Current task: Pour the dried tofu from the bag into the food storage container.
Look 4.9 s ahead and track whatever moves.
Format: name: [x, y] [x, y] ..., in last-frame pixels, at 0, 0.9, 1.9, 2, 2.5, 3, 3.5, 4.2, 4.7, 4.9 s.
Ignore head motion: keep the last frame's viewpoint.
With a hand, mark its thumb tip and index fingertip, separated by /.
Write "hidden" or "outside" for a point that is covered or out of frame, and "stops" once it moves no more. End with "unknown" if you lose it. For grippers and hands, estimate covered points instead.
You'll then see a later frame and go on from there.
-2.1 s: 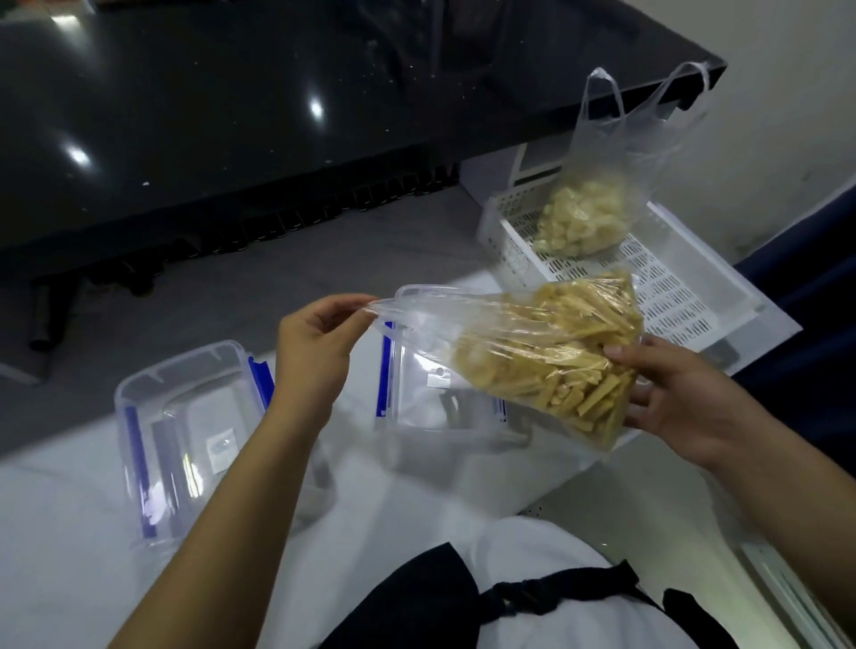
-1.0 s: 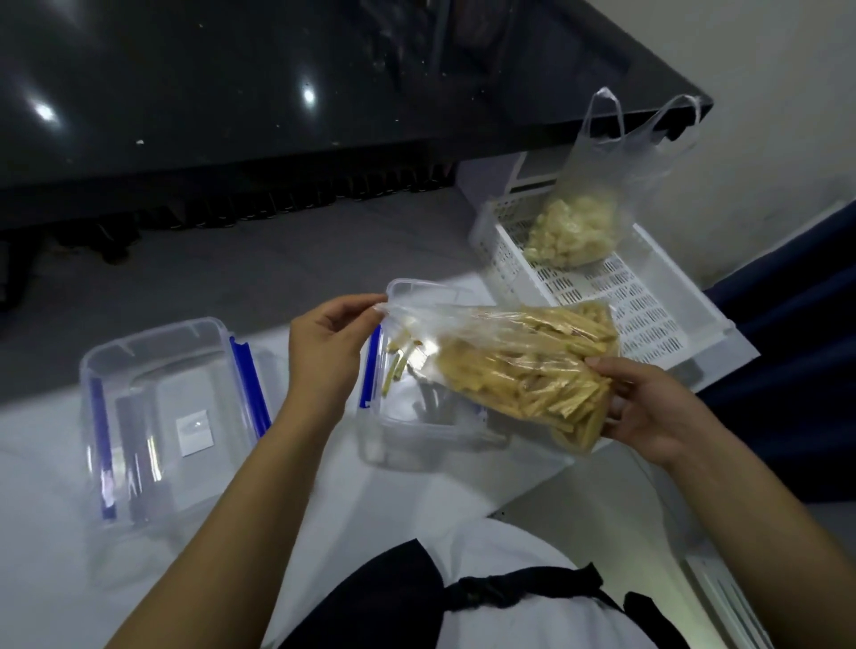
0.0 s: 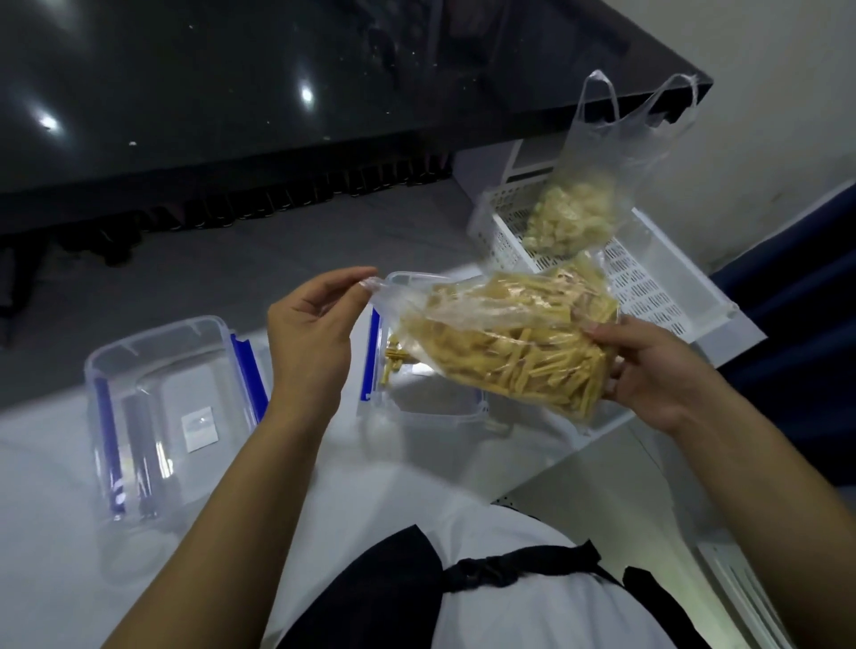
clear plastic bag for dried tofu strips: [508, 337] [519, 331] [510, 312] [505, 314] [506, 320] [530, 301] [550, 299] [469, 344] [465, 369] [466, 373]
left hand: [364, 278]/[369, 264] [381, 294]/[387, 285] [394, 303]/[398, 294] [394, 304]/[399, 295] [395, 305]/[402, 296] [419, 302]/[426, 295] [427, 291]/[435, 284] [370, 324]/[372, 320] [381, 347]/[392, 346] [383, 351]/[392, 350]
right hand: [578, 331]/[572, 318] [590, 311]/[594, 309] [575, 276]/[576, 270] [572, 271]/[579, 273] [572, 276]/[570, 273] [604, 262]/[596, 252] [632, 256]/[630, 247] [514, 287]/[518, 279] [521, 373]/[512, 365] [521, 374]/[531, 357]

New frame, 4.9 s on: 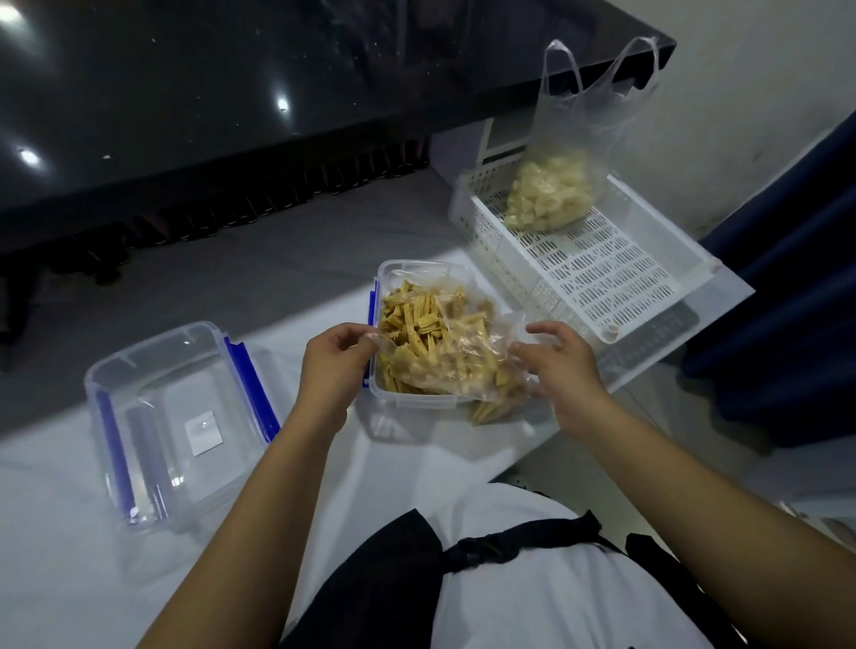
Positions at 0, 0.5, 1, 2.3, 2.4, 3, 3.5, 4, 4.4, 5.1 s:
clear plastic bag for dried tofu strips: [457, 351] [469, 341] [494, 322] [459, 344] [448, 340] [449, 323] [455, 303] [450, 297] [442, 275] [438, 277]
clear food container with blue latches: [425, 339] [425, 339] [448, 349] [436, 390] [428, 382] stops
left hand: [374, 337]/[383, 335] [390, 355]/[372, 324] [427, 391]/[390, 353] [406, 397]/[383, 354] [396, 412]/[367, 361] [409, 297]/[418, 297] [382, 280]/[388, 275] [391, 295]/[407, 290] [379, 291]/[392, 284] [359, 285]/[367, 279]
right hand: [511, 347]/[520, 329] [526, 302]/[525, 295] [429, 336]/[420, 344] [506, 299]/[489, 295] [490, 306]/[471, 297] [496, 296]/[480, 292] [502, 260]/[476, 255] [502, 265]/[478, 275] [495, 266]/[473, 269] [480, 287]/[470, 276]

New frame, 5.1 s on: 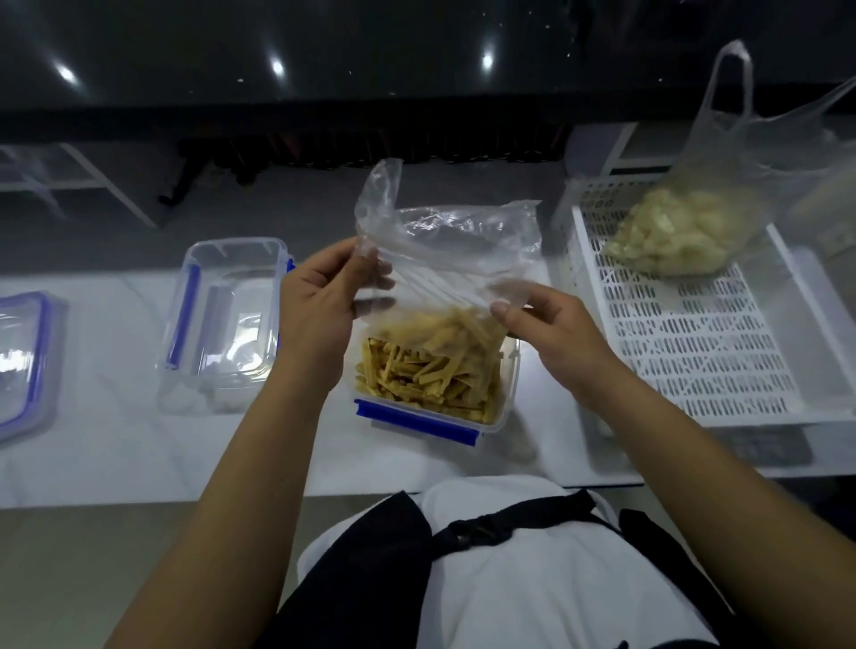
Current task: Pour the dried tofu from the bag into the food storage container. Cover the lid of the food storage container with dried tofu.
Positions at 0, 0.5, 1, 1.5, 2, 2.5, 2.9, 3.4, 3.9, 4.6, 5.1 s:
clear plastic bag for dried tofu strips: [441, 274] [442, 266] [434, 246] [417, 240] [405, 231] [378, 199] [418, 229] [654, 308] [792, 345] [724, 361] [695, 346]
left hand: [365, 253]/[381, 251] [382, 269]/[398, 264] [370, 237]/[387, 236] [358, 230]/[374, 229] [354, 229]/[369, 231] [322, 188]/[337, 186] [355, 205]/[370, 190] [561, 264]/[537, 179] [727, 308]/[751, 249] [707, 349]/[701, 289] [389, 341]/[356, 280]
right hand: [493, 302]/[487, 286] [510, 279]/[488, 284] [516, 269]/[492, 275] [500, 261]/[477, 263] [484, 235]/[461, 235] [477, 215]/[452, 219] [512, 253]/[516, 255] [768, 303]/[770, 307] [815, 293]/outside [726, 322]/[713, 294] [467, 357]/[481, 259]

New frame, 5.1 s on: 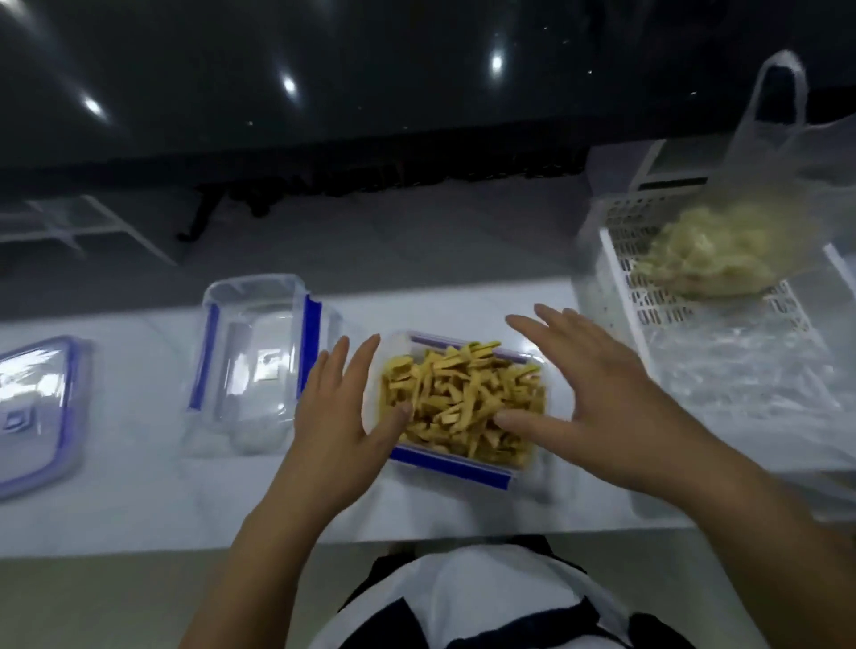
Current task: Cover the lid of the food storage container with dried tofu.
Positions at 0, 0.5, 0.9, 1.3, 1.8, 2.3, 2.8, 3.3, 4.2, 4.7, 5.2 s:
clear food container with blue latches: [461, 405] [439, 406] [421, 373] [421, 375] [421, 375] [421, 375] [421, 375] [421, 375] [421, 375] [418, 369] [436, 391]
clear lid with blue rim: [19, 415] [19, 415] [19, 415] [19, 415] [11, 419] outside [277, 361] [366, 365] [455, 366] [473, 386] [474, 448]
left hand: [406, 397]/[369, 329] [272, 446]/[253, 388] [259, 430]/[237, 367] [99, 427]/[38, 399] [78, 441]/outside [49, 422]/outside [282, 447]/[239, 325] [315, 388]/[332, 319] [403, 430]/[400, 436] [399, 416]/[374, 372] [405, 425]/[385, 369]
right hand: [490, 419]/[501, 308] [420, 462]/[435, 346] [385, 415]/[425, 321] [222, 414]/[261, 329] [203, 499]/[186, 416] [110, 422]/[128, 339] [321, 365]/[341, 310] [394, 368]/[465, 267] [439, 431]/[443, 316] [445, 451]/[465, 336] [452, 520]/[468, 397]

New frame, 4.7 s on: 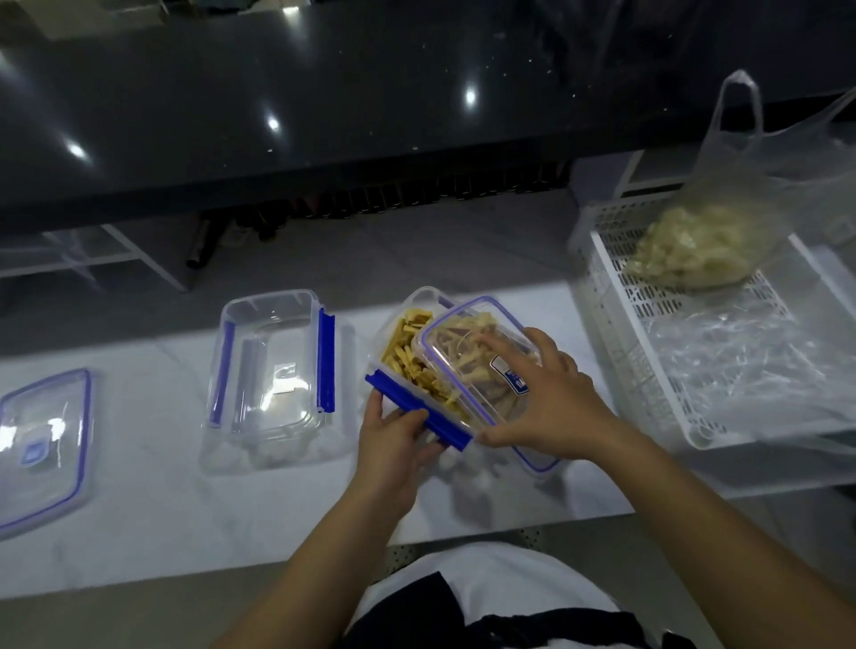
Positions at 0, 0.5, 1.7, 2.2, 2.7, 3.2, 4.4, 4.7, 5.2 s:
clear food container with blue latches: [441, 368] [459, 388] [449, 408] [452, 399] [466, 404] [466, 404] [455, 393] stops
clear lid with blue rim: [498, 377] [502, 432] [439, 401] [446, 391] [674, 411] [741, 438] [543, 348] [535, 364] [475, 387]
left hand: [427, 414]/[399, 374] [433, 421]/[408, 371] [408, 442]/[390, 384] [403, 429]/[393, 372] [477, 325]/[490, 295] [546, 346]/[551, 318] [412, 432]/[386, 391] [405, 445]/[400, 395] [403, 438]/[397, 392]
right hand: [477, 440]/[486, 332] [491, 503]/[497, 385] [415, 451]/[446, 361] [409, 431]/[452, 347] [594, 442]/[686, 358] [650, 476]/[744, 388] [493, 403]/[525, 318] [494, 410]/[528, 330] [440, 437]/[474, 355]

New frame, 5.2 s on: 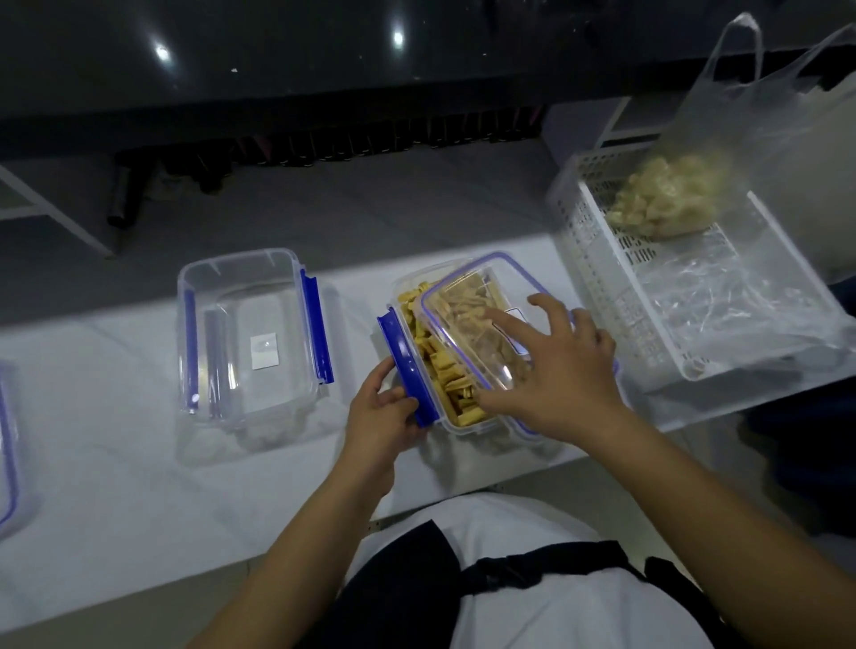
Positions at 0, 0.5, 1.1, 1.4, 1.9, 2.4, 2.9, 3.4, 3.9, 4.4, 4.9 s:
clear food container with blue latches: [457, 351] [472, 336] [473, 332] [472, 334] [469, 335] [471, 339] [472, 355] [475, 351] [471, 352] [479, 347] [532, 326]
clear lid with blue rim: [508, 343] [569, 443] [547, 436] [519, 396] [522, 387] [476, 332] [475, 349] [478, 345] [474, 344] [483, 338] [540, 316]
left hand: [417, 403]/[402, 356] [441, 395]/[420, 352] [447, 397]/[420, 352] [446, 392]/[420, 351] [445, 392]/[421, 352] [431, 388]/[407, 340] [449, 366]/[403, 313] [443, 356]/[408, 297] [434, 354]/[404, 296] [447, 348]/[414, 294] [521, 314]/[504, 242]
right hand: [476, 397]/[490, 311] [541, 510]/[556, 406] [523, 506]/[537, 401] [488, 458]/[511, 366] [491, 444]/[520, 352] [436, 373]/[466, 304] [467, 358]/[464, 315] [510, 339]/[535, 274] [505, 340]/[520, 321] [491, 352]/[506, 301] [671, 318]/[690, 268]

